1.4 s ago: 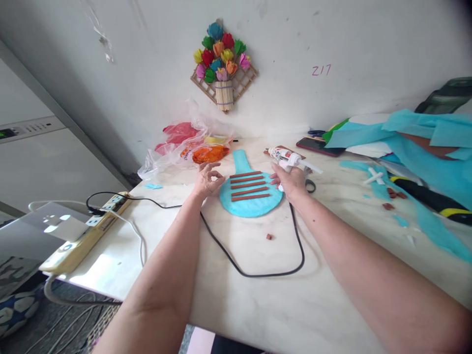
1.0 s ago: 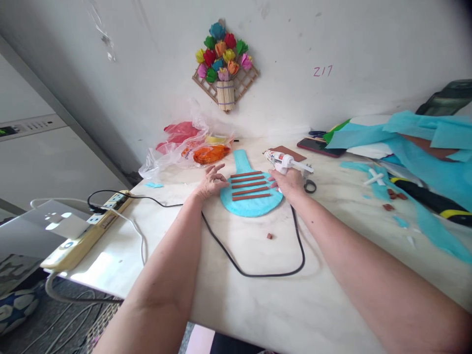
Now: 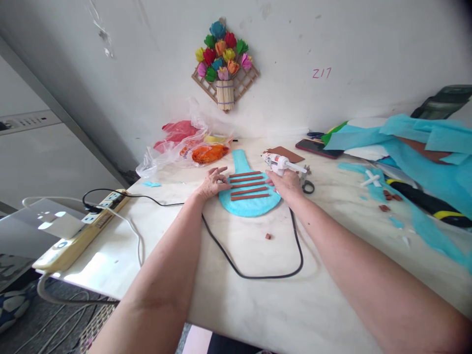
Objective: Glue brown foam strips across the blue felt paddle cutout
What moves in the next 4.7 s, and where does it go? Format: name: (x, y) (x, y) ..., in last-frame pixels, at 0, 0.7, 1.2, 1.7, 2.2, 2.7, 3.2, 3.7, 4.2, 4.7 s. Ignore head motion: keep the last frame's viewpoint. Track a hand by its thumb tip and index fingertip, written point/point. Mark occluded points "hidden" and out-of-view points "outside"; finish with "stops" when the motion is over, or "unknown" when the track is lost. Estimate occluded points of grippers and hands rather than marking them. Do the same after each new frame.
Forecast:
white hot glue gun: (280, 163) (278, 164) (288, 160) (282, 162) (282, 162) (286, 161) (272, 167) (267, 168) (273, 165) (274, 164)
left hand: (231, 187)/(227, 187) (230, 186)/(227, 187) (234, 175)/(241, 169) (249, 185)/(254, 181) (238, 174)/(241, 165) (250, 170)/(240, 156) (242, 179)/(231, 161) (242, 183)/(233, 164) (250, 180)/(239, 159) (236, 168)/(223, 156)
right hand: (268, 171)/(269, 172) (266, 171)/(268, 173) (272, 167)/(272, 170) (267, 168)/(266, 172) (268, 167)/(268, 172) (271, 166)/(270, 171) (261, 174)/(261, 173) (259, 176)/(259, 178) (263, 172)/(263, 176) (263, 171)/(264, 177)

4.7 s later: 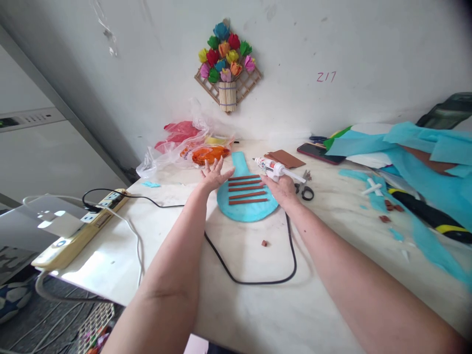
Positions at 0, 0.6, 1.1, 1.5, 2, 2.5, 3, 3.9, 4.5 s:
white hot glue gun: (274, 169) (278, 165) (276, 166) (284, 163) (276, 167) stops
left hand: (235, 171)/(224, 158) (225, 169)/(223, 173) (228, 181)/(225, 183) (229, 182)/(226, 184) (237, 190)/(233, 188) (222, 178)/(216, 178) (229, 189)/(228, 187) (227, 187)/(222, 187) (228, 189)/(226, 187)
right hand: (263, 175)/(263, 181) (265, 172)/(263, 176) (263, 173)/(262, 175) (269, 168)/(268, 172) (262, 172)/(261, 176) stops

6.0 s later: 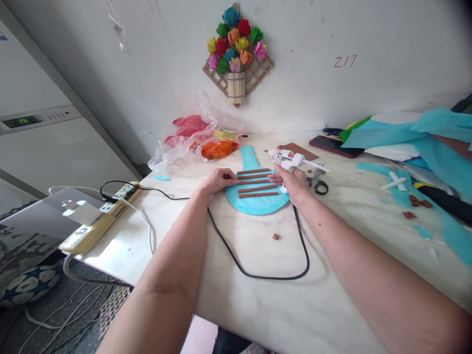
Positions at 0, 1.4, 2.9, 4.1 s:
white hot glue gun: (290, 159) (297, 146) (288, 156) (287, 158)
left hand: (239, 183)/(235, 182) (235, 166)/(230, 179) (226, 171)/(223, 180) (242, 183)/(241, 181)
right hand: (274, 165)/(275, 168) (280, 153)/(281, 154) (278, 171)/(283, 169) (276, 171)/(278, 170)

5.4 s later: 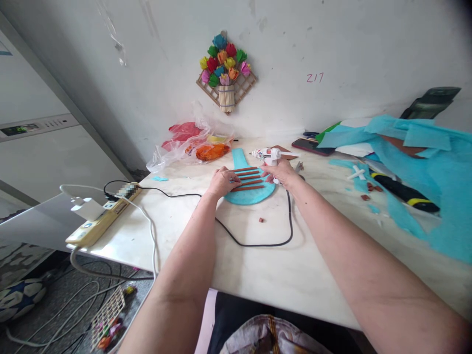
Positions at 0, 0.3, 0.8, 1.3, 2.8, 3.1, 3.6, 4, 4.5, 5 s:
white hot glue gun: (268, 156) (269, 156) (266, 159) (267, 155) (276, 145) (272, 150) (263, 160) (262, 160) (261, 159) (266, 156)
brown foam strip: (248, 182) (248, 182) (248, 182) (245, 180) (241, 170) (232, 163) (230, 166) stops
left hand: (240, 183)/(240, 183) (239, 181)/(239, 182) (240, 182)/(239, 182) (241, 181)/(240, 180) (238, 173)/(236, 179) (229, 168)/(232, 171) (226, 170)/(228, 169) stops
right hand: (259, 168)/(262, 167) (260, 169)/(263, 167) (258, 171)/(259, 170) (256, 167)/(259, 166) (263, 152)/(264, 152) (264, 157)/(264, 162) (256, 169)/(252, 169) (254, 170)/(251, 168) (253, 169)/(253, 170) (256, 165)/(260, 166)

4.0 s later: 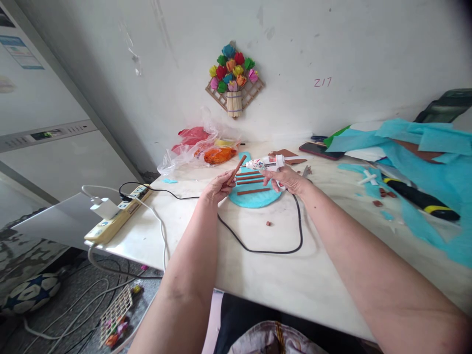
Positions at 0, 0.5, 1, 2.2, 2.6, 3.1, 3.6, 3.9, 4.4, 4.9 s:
right hand: (262, 173)/(258, 171) (261, 173)/(261, 173) (264, 168)/(267, 169) (265, 167)/(265, 168) (260, 171)/(260, 172) (257, 173)/(262, 175) (254, 177)/(261, 179) (255, 174)/(262, 178) (255, 177)/(263, 182) (258, 172)/(265, 177)

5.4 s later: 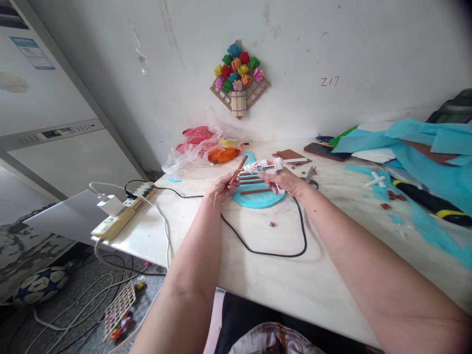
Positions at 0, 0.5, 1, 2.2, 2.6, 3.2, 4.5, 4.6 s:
white hot glue gun: (267, 167) (272, 163) (277, 159) (260, 174) (261, 174) (261, 173) (266, 169) (267, 169)
right hand: (259, 176)/(266, 181) (263, 171)/(269, 175) (267, 166)/(272, 173) (253, 185)/(260, 188) (253, 185)/(261, 190) (254, 184)/(259, 186) (258, 180)/(264, 181) (259, 180)/(266, 181)

